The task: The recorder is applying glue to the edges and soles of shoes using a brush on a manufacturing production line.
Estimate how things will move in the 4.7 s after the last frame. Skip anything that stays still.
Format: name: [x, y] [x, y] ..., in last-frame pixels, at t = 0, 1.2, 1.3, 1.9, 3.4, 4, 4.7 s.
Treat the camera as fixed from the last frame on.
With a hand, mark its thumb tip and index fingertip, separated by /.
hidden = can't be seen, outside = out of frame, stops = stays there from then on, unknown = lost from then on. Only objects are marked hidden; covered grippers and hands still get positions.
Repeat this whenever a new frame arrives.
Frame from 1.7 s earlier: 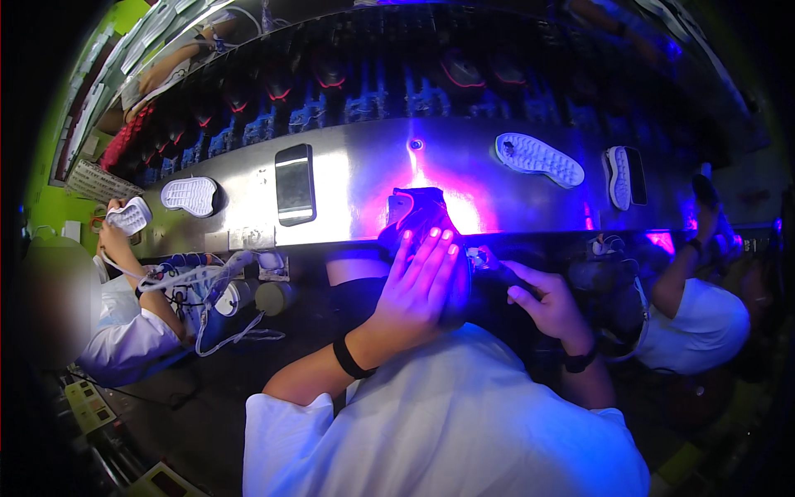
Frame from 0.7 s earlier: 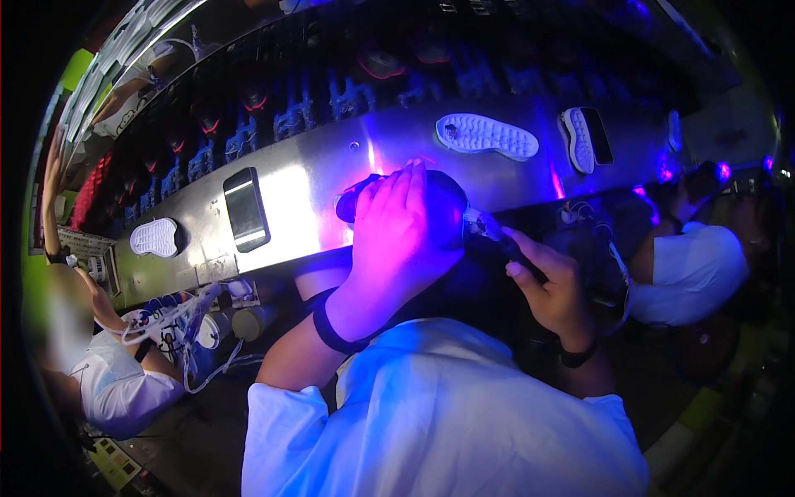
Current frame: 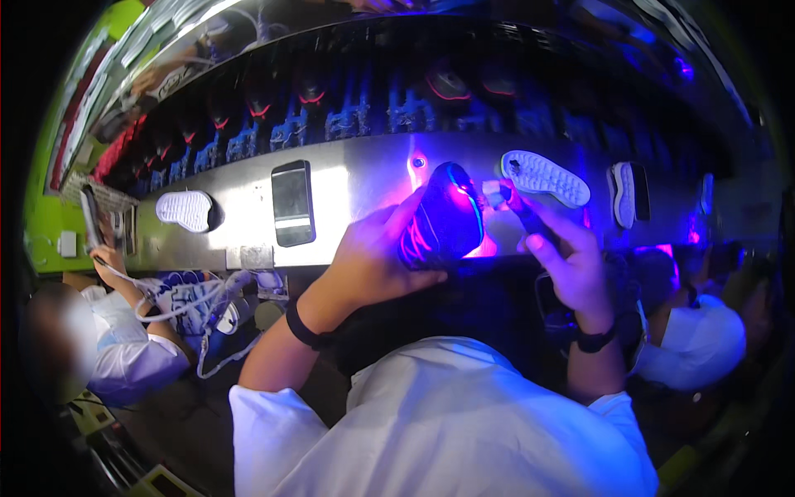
glue brush: [518, 209] [541, 215] [539, 214] [523, 246] [554, 242] [556, 252] [597, 213]
black shoe with red trim: [443, 219] [491, 285] [491, 282] [485, 264] [483, 255] [500, 246] [340, 78]
left hand: [435, 269]/[432, 185] [488, 331]/[486, 251] [490, 333]/[489, 251] [488, 276]/[479, 235] [448, 243]/[491, 262] [469, 230]/[508, 246] [344, 66]/[327, 63]
right hand: [525, 240]/[521, 200] [551, 254]/[553, 212] [552, 250]/[553, 207] [530, 270]/[530, 237] [584, 264]/[576, 233] [545, 264]/[544, 236] [595, 238]/[600, 216]

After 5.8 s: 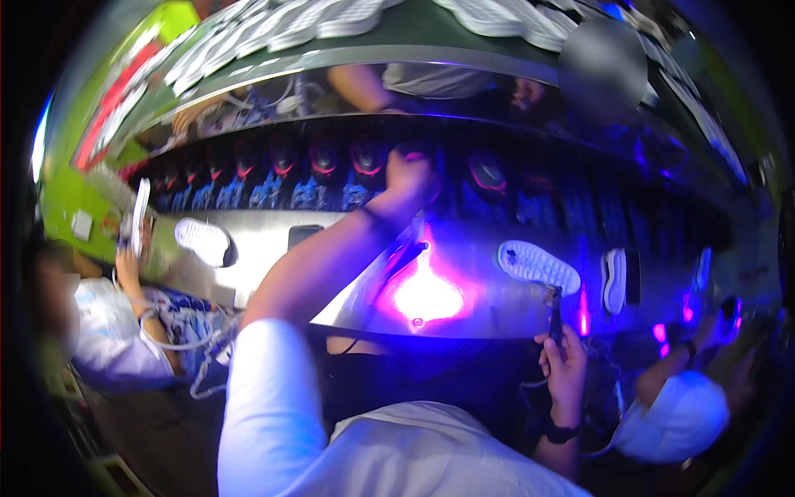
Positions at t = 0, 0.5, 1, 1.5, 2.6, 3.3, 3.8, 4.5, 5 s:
glue brush: [555, 313] [557, 310] [499, 328] [456, 327] [483, 370] [522, 376] [533, 309] [511, 310] [517, 334]
black shoe with red trim: [414, 155] [406, 318] [401, 362] [405, 361] [417, 352] [463, 345] [454, 294] [456, 339] [472, 352]
left hand: [405, 173]/[392, 153] [428, 328]/[438, 295] [437, 388]/[412, 344] [416, 398]/[420, 375] [440, 393]/[441, 357] [485, 357]/[481, 309] [475, 321]/[468, 252] [455, 390]/[462, 305] [475, 370]/[475, 322]
right hand: [540, 336]/[545, 317] [550, 337]/[557, 307] [502, 344]/[503, 319] [465, 346]/[464, 325] [489, 388]/[485, 364] [515, 398]/[522, 374] [532, 336]/[537, 308] [522, 335]/[519, 301] [519, 357]/[516, 331]

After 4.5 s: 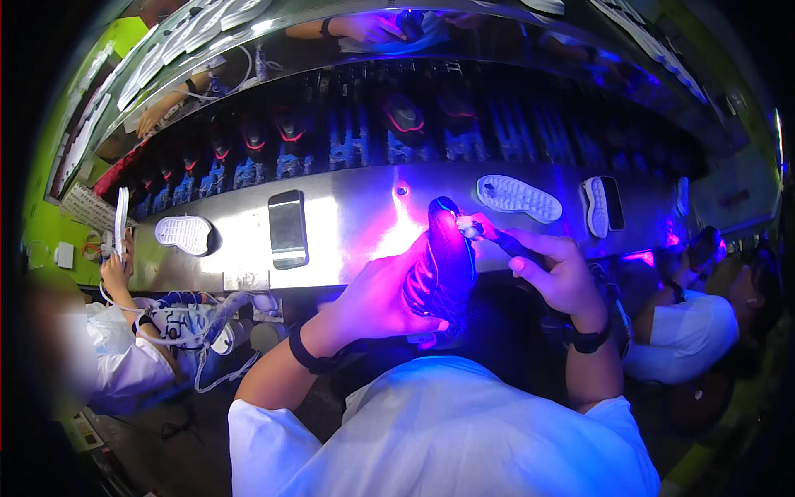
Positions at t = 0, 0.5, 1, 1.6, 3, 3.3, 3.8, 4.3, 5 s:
glue brush: [497, 239] [506, 271] [504, 280] [528, 305] [525, 251] [534, 223] [561, 254] [557, 213] [592, 209]
black shoe with red trim: [441, 267] [457, 284] [462, 277] [445, 273] [475, 256] [469, 216] [489, 236] [465, 232] [490, 222]
left hand: [445, 328]/[444, 234] [465, 305]/[461, 258] [460, 285]/[459, 257] [445, 263]/[443, 248] [453, 237]/[474, 239] [468, 266]/[460, 182] [472, 253]/[511, 254] [489, 266]/[457, 218] [498, 243]/[462, 200]
right hand: [511, 265]/[504, 230] [510, 295]/[505, 268] [519, 305]/[512, 277] [545, 327]/[535, 301] [522, 266]/[519, 240] [544, 254]/[545, 215] [579, 282]/[578, 243] [559, 233]/[563, 209] [580, 283]/[593, 278]

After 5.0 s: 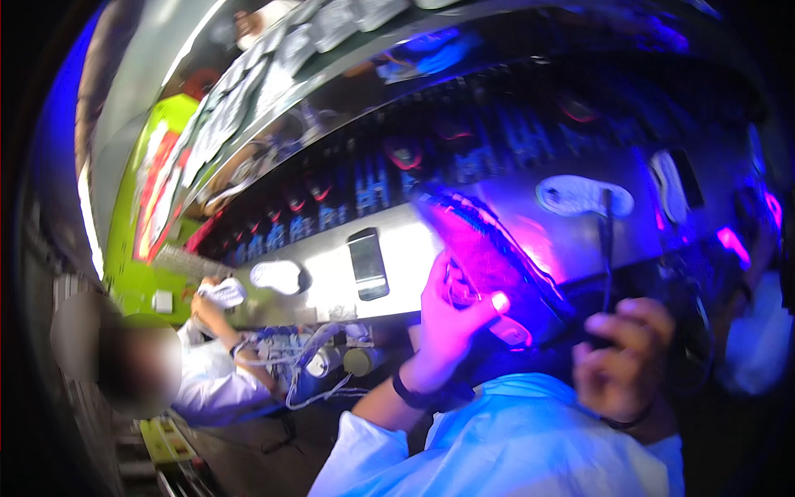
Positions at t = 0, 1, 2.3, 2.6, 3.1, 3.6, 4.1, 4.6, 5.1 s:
glue brush: [607, 242] [630, 226] [649, 258] [618, 260] [537, 261] [559, 325] [564, 310] [579, 323] [606, 303]
black shoe with red trim: [404, 153] [404, 153] [484, 266] [471, 290] [476, 316] [479, 313] [486, 308] [507, 312] [536, 279]
left hand: [497, 294]/[466, 244] [406, 137]/[386, 129] [528, 271]/[527, 234] [521, 293]/[504, 250] [507, 350]/[504, 324] [506, 347]/[510, 323] [522, 339]/[517, 302] [540, 320]/[529, 279] [566, 290]/[549, 234]
right hand: [590, 343]/[596, 345] [629, 246]/[632, 221] [641, 287]/[649, 250] [616, 286]/[620, 255] [548, 276]/[543, 253] [565, 340]/[559, 313] [573, 331]/[566, 302] [584, 347]/[578, 317] [611, 327]/[614, 295]

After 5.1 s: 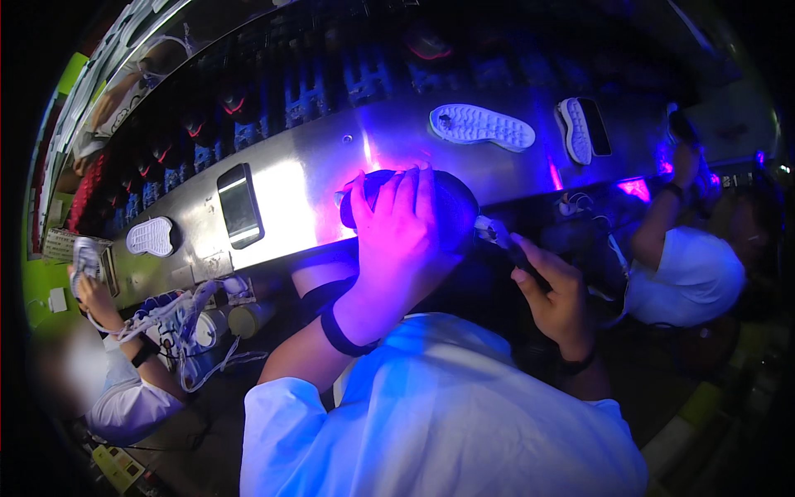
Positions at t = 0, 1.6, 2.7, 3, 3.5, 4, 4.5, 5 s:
glue brush: [507, 245] [491, 199] [510, 258] [520, 246] [509, 190] [485, 186] [467, 150] [514, 128]
black shoe with red trim: [412, 209] [431, 219] [411, 219] [415, 215] [423, 212] [405, 204] [426, 164] [465, 157]
left hand: [453, 232]/[426, 163] [441, 274]/[437, 191] [421, 228]/[407, 190] [411, 208]/[398, 190] [379, 196]/[421, 204] [379, 215]/[432, 222] [407, 176]/[420, 157] [465, 221]/[437, 135]
right hand: [516, 273]/[517, 235] [508, 221]/[495, 187] [526, 285]/[510, 256] [534, 269]/[522, 235] [541, 213]/[520, 174] [500, 202]/[483, 171] [480, 174]/[472, 147] [529, 156]/[524, 122]

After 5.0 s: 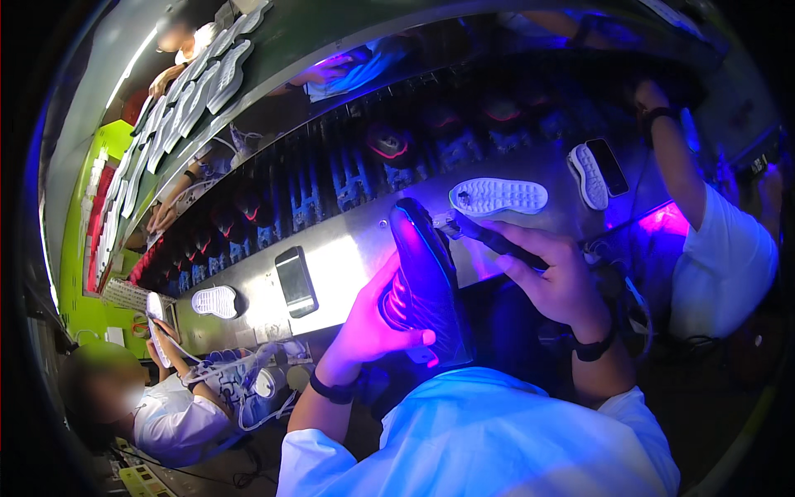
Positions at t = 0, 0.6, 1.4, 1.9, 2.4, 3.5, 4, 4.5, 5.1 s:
glue brush: [482, 236] [497, 259] [550, 227] [530, 229] [531, 224] [593, 262] [479, 265] [485, 290] [485, 293]
black shoe with red trim: [426, 283] [381, 269] [341, 144] [327, 155] [308, 169] stops
black shoe with red trim: [390, 144] [390, 144] [390, 144] [390, 144] hidden [417, 274] [416, 310] [424, 310] [423, 310]
left hand: [435, 338]/[414, 248] [413, 291]/[388, 226] [373, 137]/[367, 141] [337, 140]/[332, 138] [416, 119]/[416, 125] [453, 292]/[469, 254] [459, 345]/[427, 318] [445, 347]/[444, 327] [443, 348]/[443, 326]
right hand: [500, 264]/[493, 226] [505, 279]/[493, 246] [553, 256]/[554, 234] [533, 259]/[533, 235] [535, 253]/[536, 232] [590, 292]/[593, 262] [491, 277]/[487, 258] [494, 305]/[491, 287] [493, 309]/[490, 287]

